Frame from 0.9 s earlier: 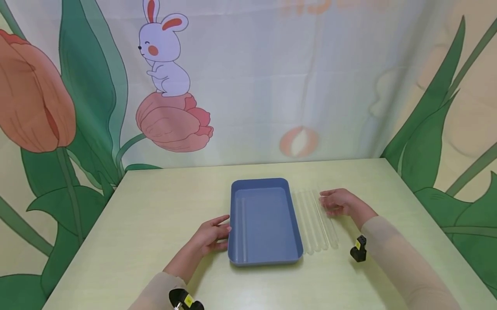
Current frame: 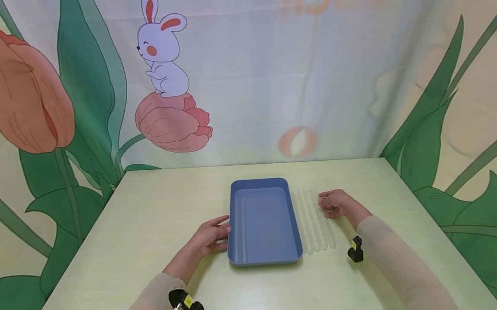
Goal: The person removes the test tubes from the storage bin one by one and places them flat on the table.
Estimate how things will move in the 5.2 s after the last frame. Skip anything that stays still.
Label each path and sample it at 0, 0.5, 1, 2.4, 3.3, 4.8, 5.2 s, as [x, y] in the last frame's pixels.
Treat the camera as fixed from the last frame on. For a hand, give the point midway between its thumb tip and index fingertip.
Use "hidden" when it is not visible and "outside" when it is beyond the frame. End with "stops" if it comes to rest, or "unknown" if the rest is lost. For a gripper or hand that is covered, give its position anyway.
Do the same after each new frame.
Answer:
right hand: [306, 195] [305, 196] [306, 194] [315, 164] [292, 161] [250, 185] [244, 192]

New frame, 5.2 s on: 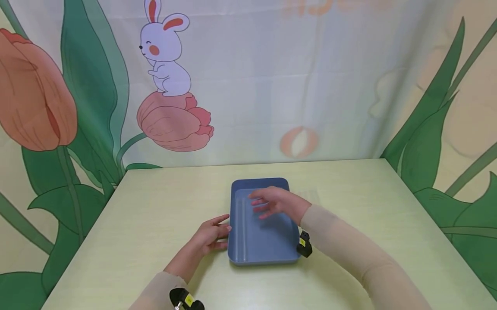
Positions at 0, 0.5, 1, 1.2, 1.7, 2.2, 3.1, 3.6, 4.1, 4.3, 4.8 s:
clear test tube: [243, 230] [243, 230] [243, 230] [243, 230] [244, 229] [242, 228] [250, 216] [264, 208] [287, 205] [297, 203] [318, 203]
right hand: [244, 192] [241, 198] [239, 202] [239, 203] [236, 207] [236, 205] [244, 194] [255, 186] [274, 181] [283, 179] [299, 178]

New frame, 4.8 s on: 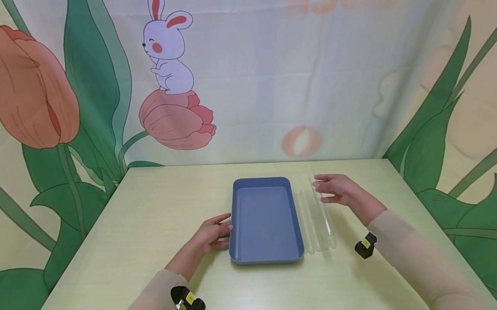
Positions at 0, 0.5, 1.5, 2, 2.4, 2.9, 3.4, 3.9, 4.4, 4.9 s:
clear test tube: [320, 202] [331, 203] [333, 215] stops
right hand: [301, 177] [310, 178] [314, 191] [312, 193] [311, 194] [311, 193] [315, 189] [323, 174] [318, 161] [300, 156]

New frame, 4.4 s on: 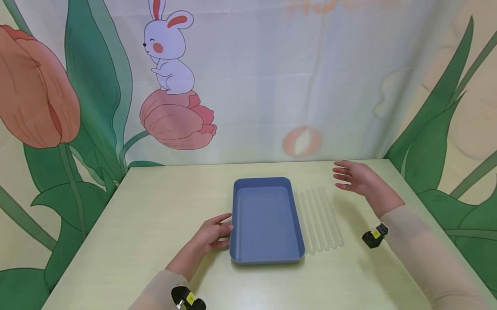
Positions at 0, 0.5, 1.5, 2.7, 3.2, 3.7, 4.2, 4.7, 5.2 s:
clear test tube: [238, 228] [238, 228] [238, 228] [238, 228] [238, 228] [238, 229] [239, 225] [245, 215] [252, 205]
right hand: [319, 162] [301, 156] [254, 184] [237, 204] [235, 205] [233, 205] [235, 202] [240, 194] [245, 185]

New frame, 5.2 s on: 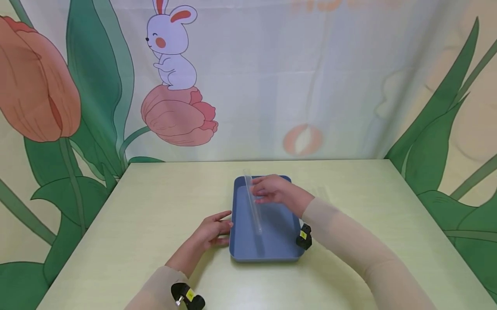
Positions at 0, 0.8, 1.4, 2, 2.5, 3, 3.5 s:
clear test tube: [253, 203] [278, 202] [306, 204] [333, 206] [342, 208] [345, 210] [339, 213]
right hand: [245, 182] [264, 176] [289, 179] [312, 183] [322, 186] [323, 188] [321, 191]

